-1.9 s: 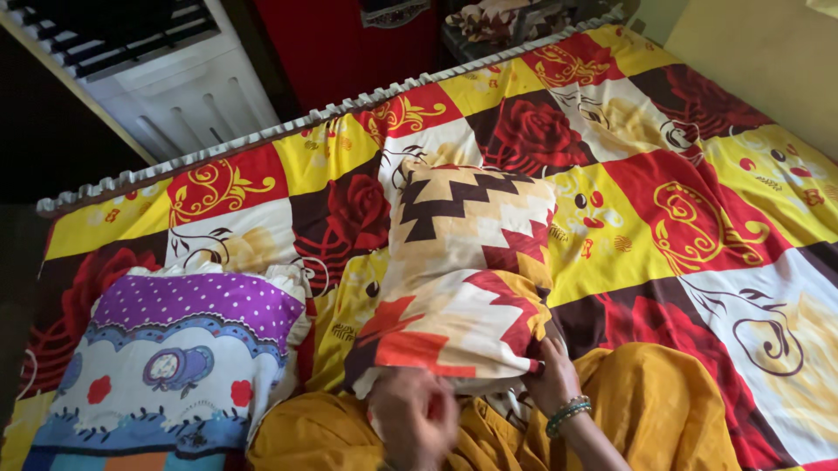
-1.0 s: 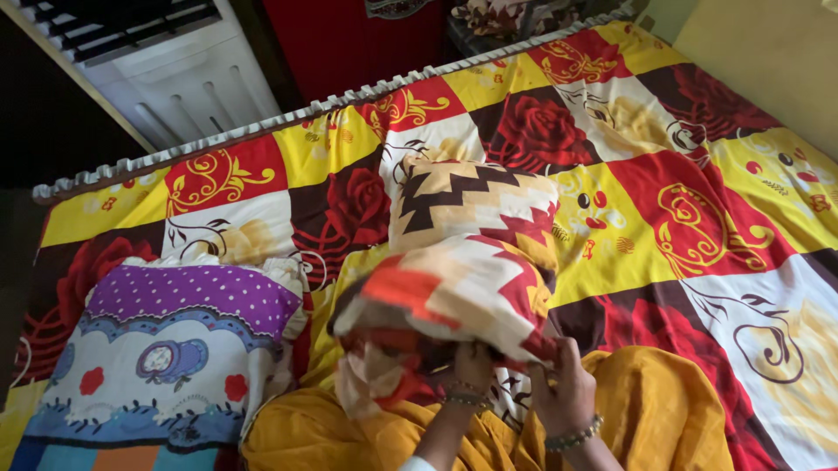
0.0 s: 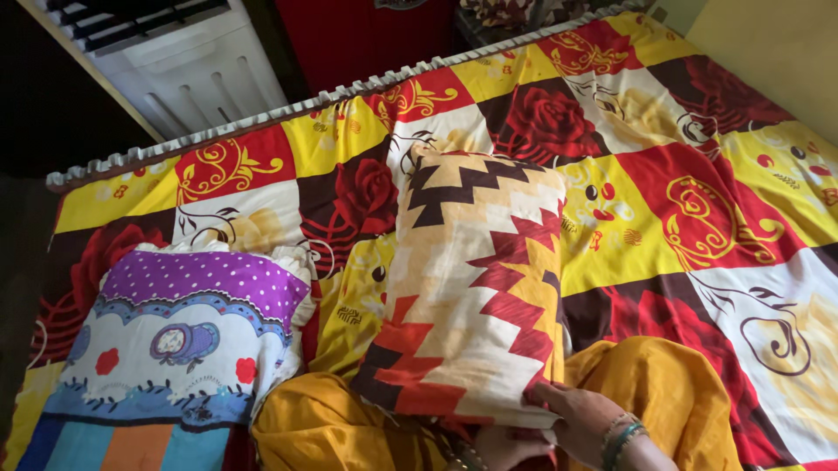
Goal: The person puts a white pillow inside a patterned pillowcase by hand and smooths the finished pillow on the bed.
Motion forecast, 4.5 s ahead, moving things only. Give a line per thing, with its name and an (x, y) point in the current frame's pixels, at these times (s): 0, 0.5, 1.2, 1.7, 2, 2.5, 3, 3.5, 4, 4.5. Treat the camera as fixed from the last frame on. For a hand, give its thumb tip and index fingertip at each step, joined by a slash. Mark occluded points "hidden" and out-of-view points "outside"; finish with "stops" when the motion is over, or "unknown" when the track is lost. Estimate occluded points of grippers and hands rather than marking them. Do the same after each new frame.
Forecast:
pillow in zigzag-patterned pillowcase: (469, 288) (468, 293) (474, 293) (475, 288) (476, 290) (470, 272) (473, 273) (469, 261) (475, 272) (479, 259)
left hand: (506, 422)/(496, 402) (490, 422)/(474, 396) (441, 411)/(437, 396) (439, 366)/(421, 330) (434, 376)/(427, 318) (437, 303)/(433, 254) (456, 295)/(426, 258) (481, 331)/(483, 305) (427, 326)/(446, 286) (461, 294)/(435, 259)
right hand: (558, 425)/(532, 399) (552, 428)/(544, 409) (495, 398)/(479, 367) (521, 387)/(511, 346) (501, 381)/(508, 339) (524, 311)/(527, 279) (504, 309)/(518, 277) (509, 243)/(547, 217) (536, 294)/(570, 274) (476, 266)/(487, 232)

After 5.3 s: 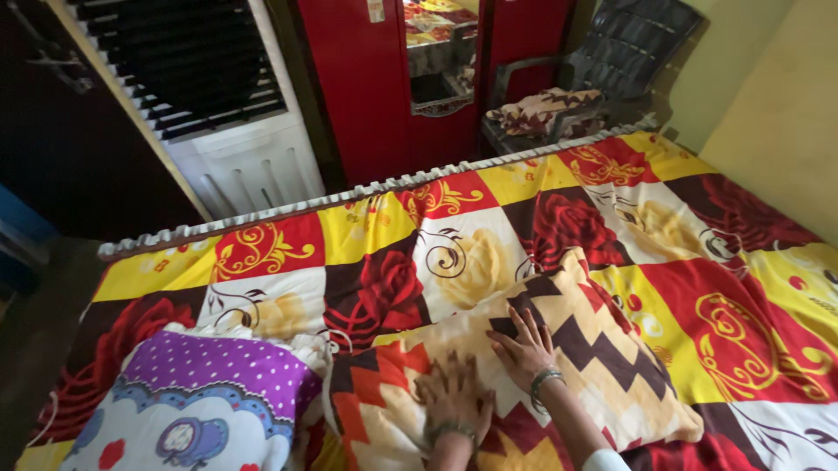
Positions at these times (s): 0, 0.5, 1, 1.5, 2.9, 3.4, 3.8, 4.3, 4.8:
left hand: (490, 396)/(468, 358) (483, 403)/(462, 365) (480, 411)/(461, 372) (483, 409)/(463, 370) (442, 383)/(414, 355) (451, 396)/(426, 368) (452, 397)/(429, 369) (448, 397)/(425, 365) (447, 402)/(426, 372)
right hand: (496, 349)/(490, 334) (574, 370)/(570, 351) (541, 437)/(538, 407) (484, 385)/(481, 356) (530, 340)/(521, 316) (464, 364)/(459, 351) (460, 365)/(453, 353) (536, 347)/(530, 339) (565, 347)/(558, 337)

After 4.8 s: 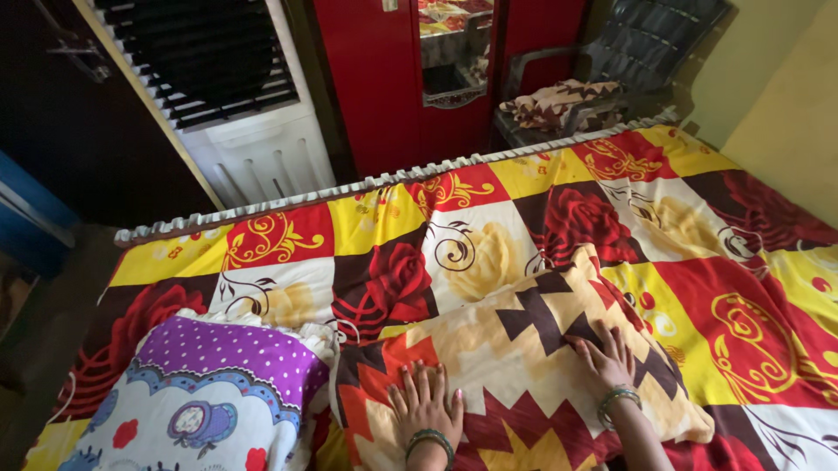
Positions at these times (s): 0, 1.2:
right hand: (577, 346)/(570, 336) (451, 388)/(450, 363)

